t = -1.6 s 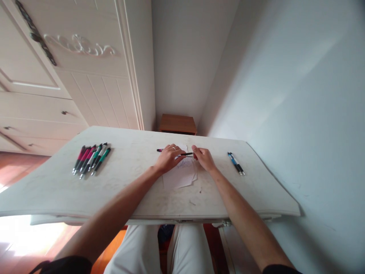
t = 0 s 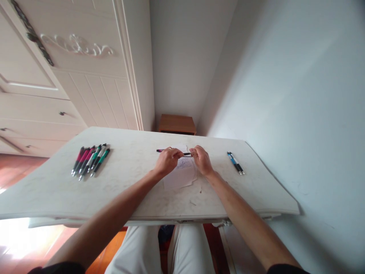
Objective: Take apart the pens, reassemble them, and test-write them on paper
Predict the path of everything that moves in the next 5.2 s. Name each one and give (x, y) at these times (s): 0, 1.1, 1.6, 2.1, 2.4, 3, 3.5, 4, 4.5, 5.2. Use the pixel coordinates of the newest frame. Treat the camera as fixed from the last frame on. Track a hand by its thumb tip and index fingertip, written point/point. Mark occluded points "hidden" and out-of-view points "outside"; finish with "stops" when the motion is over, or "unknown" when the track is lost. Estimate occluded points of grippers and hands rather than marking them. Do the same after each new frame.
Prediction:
black pen grip section: (188, 154) (185, 151) (183, 150) (185, 150) (185, 149) (185, 156) (185, 160) stops
left hand: (180, 154)/(183, 156) (180, 150)/(182, 153) (183, 152)/(181, 146) (181, 151)/(180, 151) (178, 148)/(178, 151) (182, 154)/(182, 156) (182, 163)/(184, 160) (176, 153)/(177, 154) stops
right hand: (191, 149)/(193, 157) (190, 149)/(191, 159) (189, 151)/(187, 151) (193, 146)/(191, 154) (189, 151)/(190, 150) (197, 151)/(194, 152) (196, 152)/(191, 152) (192, 156)/(189, 156) (193, 154)/(190, 156) (198, 152)/(196, 154)

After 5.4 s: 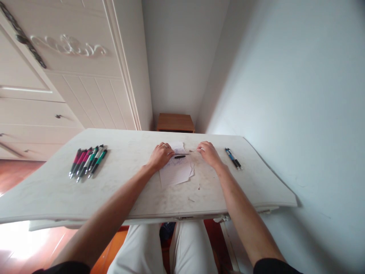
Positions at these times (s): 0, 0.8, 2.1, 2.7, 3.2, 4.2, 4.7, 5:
pink pen barrel: (159, 150) (159, 150) (159, 150) (156, 148) (154, 145) (146, 148) (150, 151) (152, 151)
left hand: (174, 153)/(174, 154) (152, 147)/(157, 149) (152, 149)/(155, 152) (160, 147)/(160, 148) (155, 143)/(156, 144) (156, 150)/(158, 148) (160, 153)/(162, 151) (161, 153)/(164, 151)
right hand: (198, 150)/(196, 151) (202, 145)/(206, 151) (199, 143)/(204, 153) (199, 144)/(202, 153) (198, 144)/(201, 154) (168, 150)/(166, 152) (167, 151)/(166, 147) (167, 152)/(166, 147)

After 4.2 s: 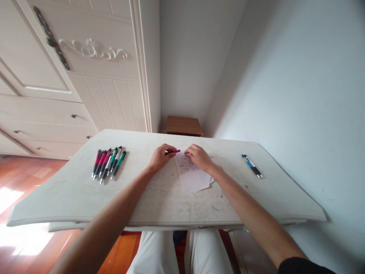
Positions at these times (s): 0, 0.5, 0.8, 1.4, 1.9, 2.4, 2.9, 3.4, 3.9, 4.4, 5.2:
pink pen barrel: (172, 151) (177, 155) (178, 155) (178, 155) (176, 153) (174, 155) (174, 154) (176, 156) (178, 158) (178, 155) (177, 154)
thin ink refill: (196, 157) (195, 156) (195, 156) (194, 157) (198, 158) (197, 157) (194, 155) (192, 156) (189, 158) (188, 156) (188, 154)
left hand: (175, 154)/(176, 151) (180, 156)/(182, 154) (181, 157)/(183, 155) (181, 156)/(183, 155) (179, 154)/(181, 153) (177, 155)/(180, 154) (177, 156)/(181, 155) (178, 156)/(181, 155) (180, 158)/(184, 157) (180, 156)/(182, 155) (179, 155)/(181, 154)
right hand: (186, 154)/(184, 155) (187, 155)/(186, 150) (188, 155)/(186, 150) (187, 156)/(185, 152) (201, 153)/(199, 154) (205, 159)/(204, 160) (202, 155)/(201, 157) (201, 156)/(200, 157) (194, 156)/(194, 159) (194, 155)/(193, 157) (215, 158)/(213, 158)

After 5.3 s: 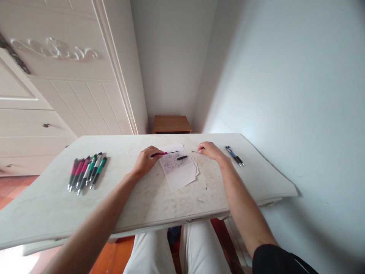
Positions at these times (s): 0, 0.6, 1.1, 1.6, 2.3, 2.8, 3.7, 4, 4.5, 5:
black pen grip section: (182, 158) (182, 158) (182, 158) (182, 158) (182, 158) (182, 158) (182, 149) (181, 149) (175, 152) (171, 153)
right hand: (200, 152)/(198, 153) (187, 151)/(185, 153) (185, 151)/(183, 153) (180, 154)/(178, 156) (182, 150)/(178, 151) (192, 148)/(191, 148) (186, 149)/(184, 149) (185, 150)/(182, 149) (179, 153)/(176, 152) (175, 153)/(174, 154)

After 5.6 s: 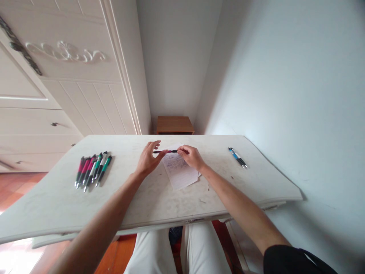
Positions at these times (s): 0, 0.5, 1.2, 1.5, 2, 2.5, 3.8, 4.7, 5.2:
left hand: (166, 151)/(162, 142) (167, 152)/(164, 149) (167, 152)/(163, 144) (163, 147)/(161, 156) (165, 148)/(164, 150) (167, 154)/(164, 145) (163, 148)/(162, 145) (164, 148)/(164, 154) (165, 151)/(165, 150)

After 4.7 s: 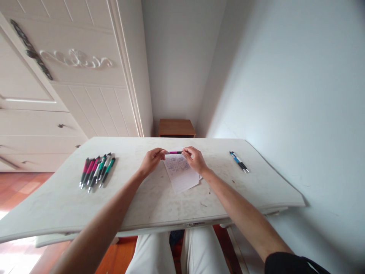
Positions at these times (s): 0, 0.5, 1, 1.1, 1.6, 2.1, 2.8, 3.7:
small silver pen tip: hidden hidden hidden hidden (196, 155) (188, 153) (186, 152) (185, 155)
right hand: (183, 152)/(182, 155) (183, 153)/(182, 156) (182, 155)/(181, 160) (180, 154)/(180, 159) (195, 155)/(198, 156) (188, 155)/(189, 155) (186, 155)/(186, 155) (184, 157)/(183, 156)

